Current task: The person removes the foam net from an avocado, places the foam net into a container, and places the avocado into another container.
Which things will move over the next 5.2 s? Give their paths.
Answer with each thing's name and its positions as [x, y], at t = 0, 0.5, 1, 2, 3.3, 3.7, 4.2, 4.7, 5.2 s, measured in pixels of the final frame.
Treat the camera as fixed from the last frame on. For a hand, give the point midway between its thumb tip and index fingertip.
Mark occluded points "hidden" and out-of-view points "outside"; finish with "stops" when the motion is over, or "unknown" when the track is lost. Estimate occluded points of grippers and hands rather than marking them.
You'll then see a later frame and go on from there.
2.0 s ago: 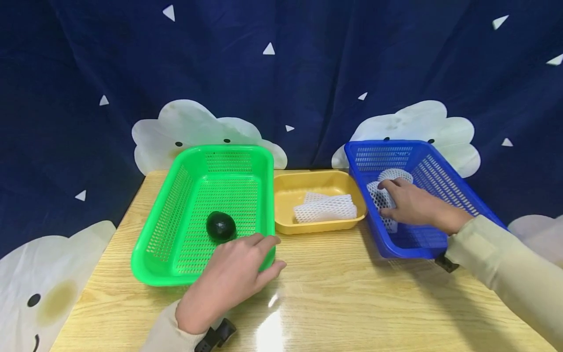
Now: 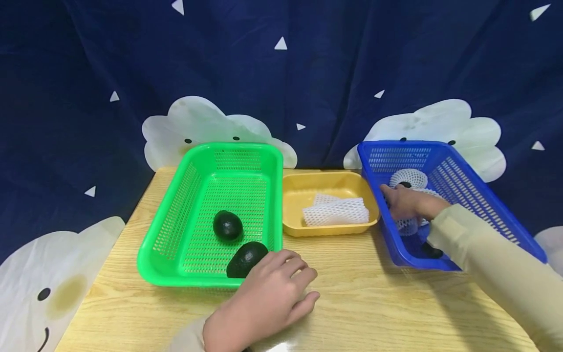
dark green avocado: [390, 201] [390, 201] [390, 197] [406, 190] [378, 221] [366, 242] [351, 273] [344, 286] [344, 287]
white foam net sleeve: [400, 220] [400, 220] [395, 206] [408, 196] [382, 226] [370, 248] [352, 279] [345, 292] [344, 288]
left hand: [315, 285] [322, 303] [323, 308] [321, 310] [327, 297] [328, 292] [329, 295] [326, 302] [325, 301]
right hand: [380, 203] [381, 201] [385, 201] [395, 191] [370, 223] [356, 241] [344, 272] [338, 287] [338, 286]

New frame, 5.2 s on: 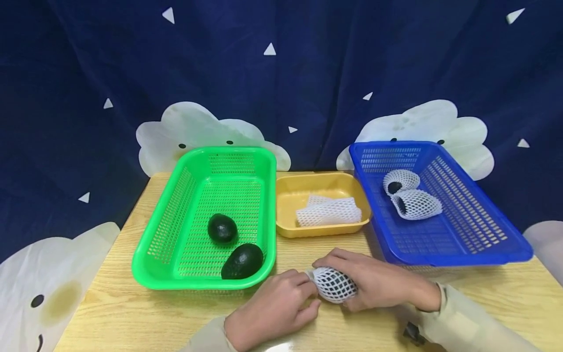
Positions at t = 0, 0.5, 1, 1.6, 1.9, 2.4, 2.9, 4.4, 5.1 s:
left hand: [318, 300] [323, 302] [318, 293] [316, 284] [316, 283] [315, 279] [317, 284] [324, 287] [325, 288]
right hand: [331, 285] [336, 286] [332, 285] [332, 286] [333, 286] [331, 286] [333, 285] [343, 287] [343, 288]

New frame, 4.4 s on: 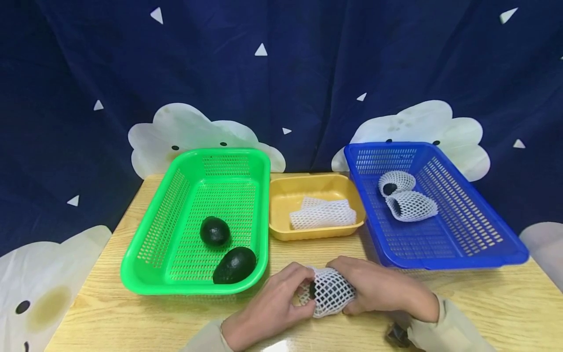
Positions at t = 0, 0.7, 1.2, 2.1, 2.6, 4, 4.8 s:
dark green avocado: [331, 291] [330, 292] [327, 293] [322, 293] [321, 295] [316, 296] [314, 296]
left hand: [317, 291] [319, 292] [320, 294] [323, 295] [323, 296] [325, 299] [320, 298]
right hand: [337, 290] [337, 291] [335, 293] [330, 298] [328, 298] [328, 292] [330, 290]

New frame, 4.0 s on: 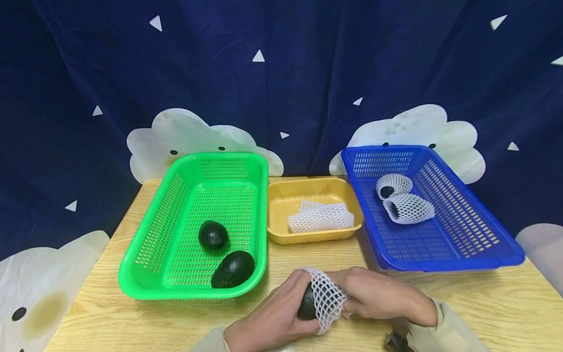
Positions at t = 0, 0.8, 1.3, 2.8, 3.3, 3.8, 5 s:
dark green avocado: [315, 299] [312, 299] [312, 299] [308, 300] [306, 300] [304, 297] [293, 285]
white foam net sleeve: [328, 297] [328, 295] [328, 296] [331, 293] [333, 289] [333, 287] [328, 290]
left hand: [324, 302] [318, 301] [321, 302] [324, 300] [322, 299] [318, 297] [306, 283]

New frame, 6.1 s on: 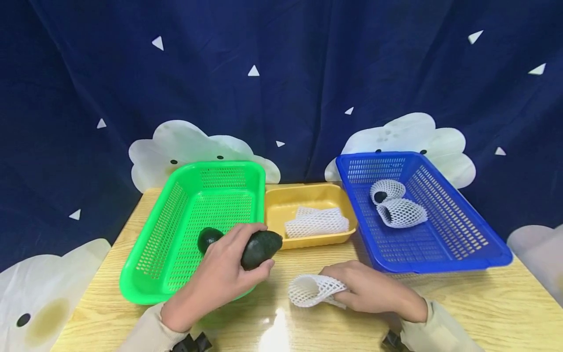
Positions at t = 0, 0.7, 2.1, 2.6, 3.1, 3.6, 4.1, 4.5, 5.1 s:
dark green avocado: [260, 248] [240, 229] [239, 211] [244, 219] [245, 223] [248, 226] [238, 231] stops
left hand: [272, 244] [249, 226] [243, 213] [249, 216] [252, 220] [253, 223] [253, 222] [252, 217] [248, 216]

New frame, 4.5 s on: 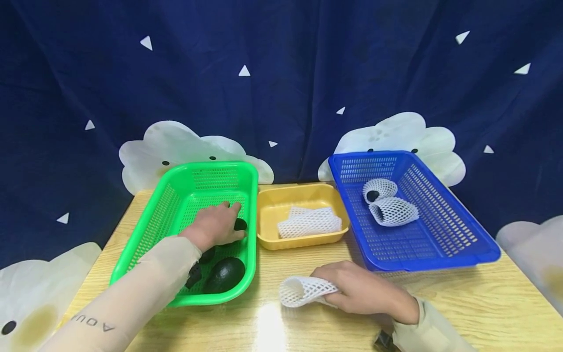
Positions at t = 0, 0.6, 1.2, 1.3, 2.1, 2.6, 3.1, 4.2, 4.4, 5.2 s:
white foam net sleeve: [310, 291] [313, 281] [316, 270] [317, 266] [323, 224] [314, 202] [306, 197] [310, 201] [312, 199] [315, 200]
left hand: [245, 218] [241, 217] [258, 234] [261, 237] [292, 272] [296, 277] [298, 282] [299, 284] [298, 285] [296, 281]
right hand: [317, 292] [321, 284] [325, 273] [327, 269] [332, 228] [325, 205] [316, 194] [317, 189] [319, 190] [341, 186]

